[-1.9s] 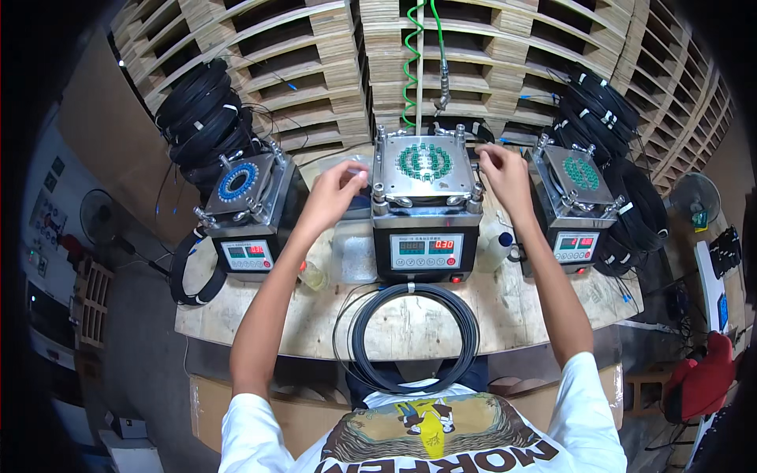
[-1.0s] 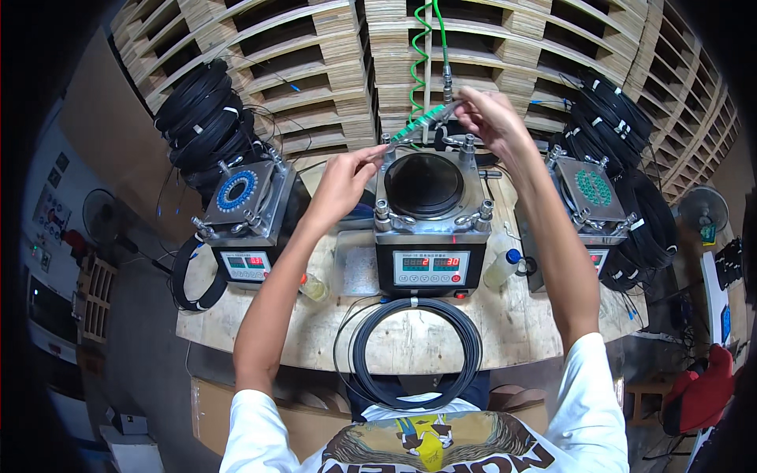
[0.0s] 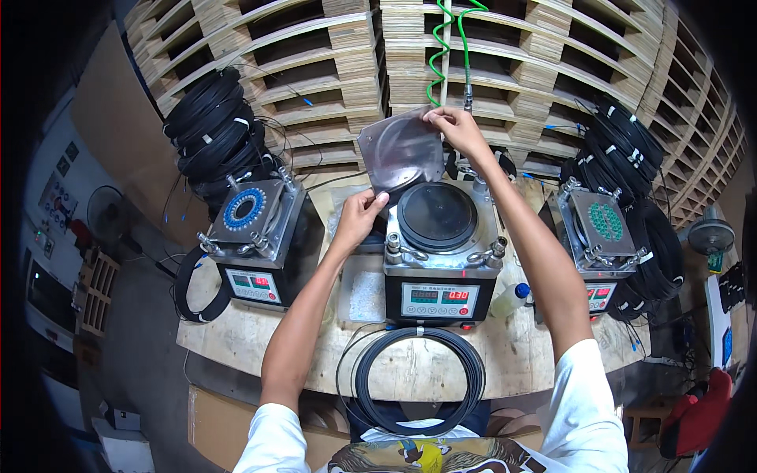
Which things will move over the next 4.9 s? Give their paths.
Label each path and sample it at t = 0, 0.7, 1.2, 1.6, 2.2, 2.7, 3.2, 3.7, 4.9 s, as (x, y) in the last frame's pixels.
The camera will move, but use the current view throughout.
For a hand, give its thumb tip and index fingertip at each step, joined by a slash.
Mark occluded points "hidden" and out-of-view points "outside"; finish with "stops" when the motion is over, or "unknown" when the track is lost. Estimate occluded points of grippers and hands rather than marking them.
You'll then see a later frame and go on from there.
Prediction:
square metal polishing plate with green connectors: (401, 149) (394, 154) (385, 155) (399, 147) stops
metal spray gun on green hose: (468, 103) (468, 103) (478, 120) (533, 139) (454, 348) (496, 324) (384, 347) (448, 289) (599, 310)
left hand: (385, 196)/(377, 210) (383, 199)/(383, 198) (375, 202)/(375, 199) (386, 195)/(384, 195) (388, 198)/(382, 198) (389, 198)/(385, 197) (390, 198)/(385, 197) (389, 199)/(382, 200) (421, 244)/(449, 239)
right hand: (429, 114)/(424, 118) (469, 127)/(473, 112) (446, 128)/(458, 122) (518, 118)/(520, 114) (482, 238)/(474, 228) (504, 253)/(497, 237) (470, 187)/(459, 179) (491, 202)/(483, 194) (552, 255)/(544, 249)

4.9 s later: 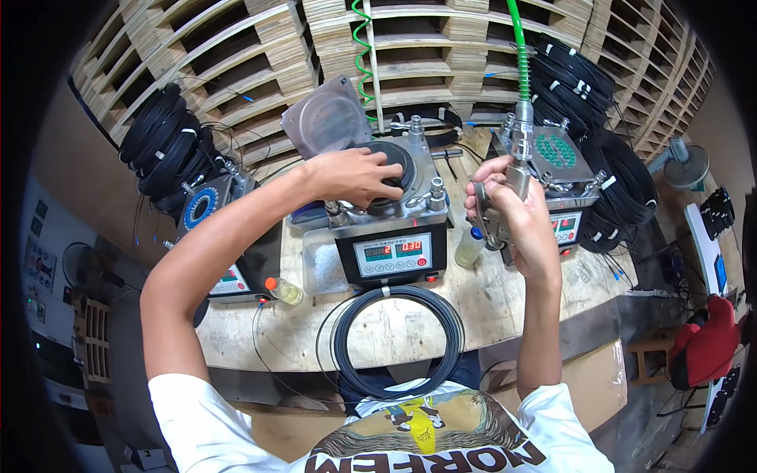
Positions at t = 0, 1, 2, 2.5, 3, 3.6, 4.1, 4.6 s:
metal spray gun on green hose: (506, 199) (488, 193) (428, 153) (431, 141) (434, 129) (492, 148) (458, 136) (404, 70)
round black polishing pad: (386, 169) (385, 169) (352, 136) (352, 134) (354, 133) (378, 168) stops
left hand: (368, 203)/(394, 193) (375, 198)/(397, 191) (342, 153)/(342, 139) (342, 152)/(341, 139) (343, 148)/(343, 135) (360, 192)/(376, 172) (328, 148)/(312, 145) (331, 158)/(326, 168)
right hand: (489, 182)/(480, 178) (470, 180)/(460, 180) (408, 145)/(397, 140) (411, 138)/(404, 134) (408, 123)/(397, 106) (473, 133)/(462, 129) (437, 126)/(422, 123) (390, 59)/(399, 66)

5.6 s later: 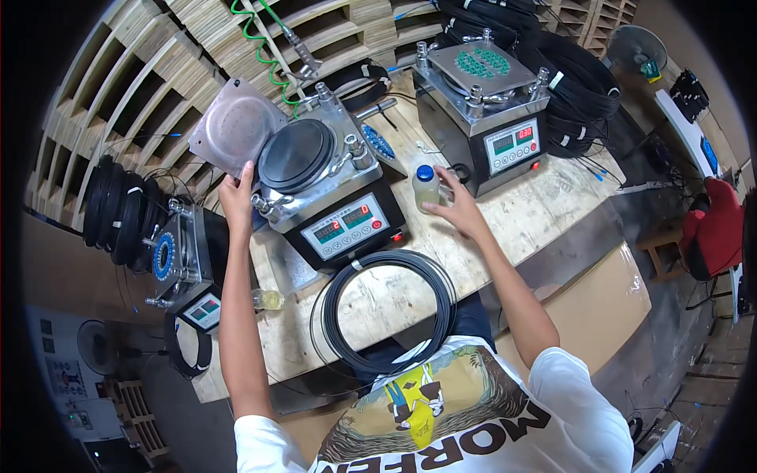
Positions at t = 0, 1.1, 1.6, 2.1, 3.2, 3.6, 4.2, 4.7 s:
square metal polishing plate with green connectors: (238, 128) (249, 124) (250, 126) (250, 123) (248, 125) (239, 129) (249, 127) (254, 125)
clear bottle with blue cap: (427, 189) (282, 153) (309, 112) (264, 145) (337, 102) (429, 187) (420, 194) (420, 194)
left hand: (249, 161)/(248, 183) (259, 163)/(260, 169) (258, 163)/(261, 172) (263, 162)/(263, 174) (260, 160)/(256, 182) (251, 164)/(255, 171) (261, 161)/(259, 181) (261, 158)/(263, 173)
right hand: (424, 205)/(435, 170) (313, 135)/(293, 128) (343, 103)/(319, 91) (291, 127)/(266, 124) (342, 112)/(339, 79) (422, 189)/(437, 164) (419, 141)/(421, 119) (209, 110)/(230, 109)

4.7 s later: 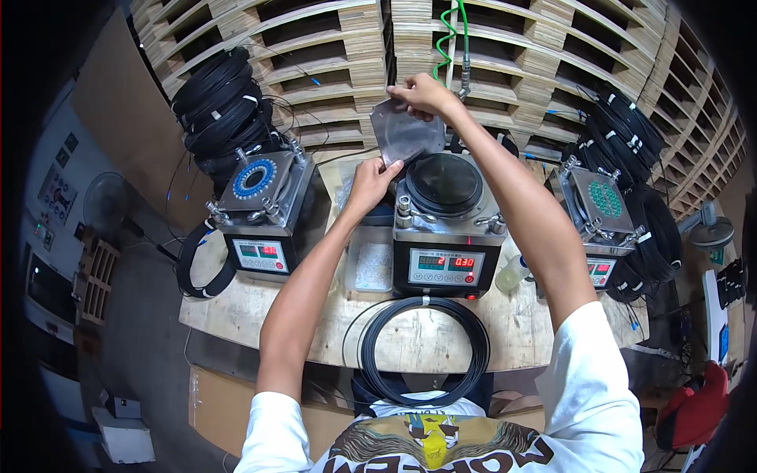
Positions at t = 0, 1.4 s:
square metal polishing plate with green connectors: (408, 130) (443, 177)
left hand: (401, 162)/(390, 175) (403, 171)/(399, 162)
right hand: (386, 91)/(398, 102) (482, 174)/(478, 166)

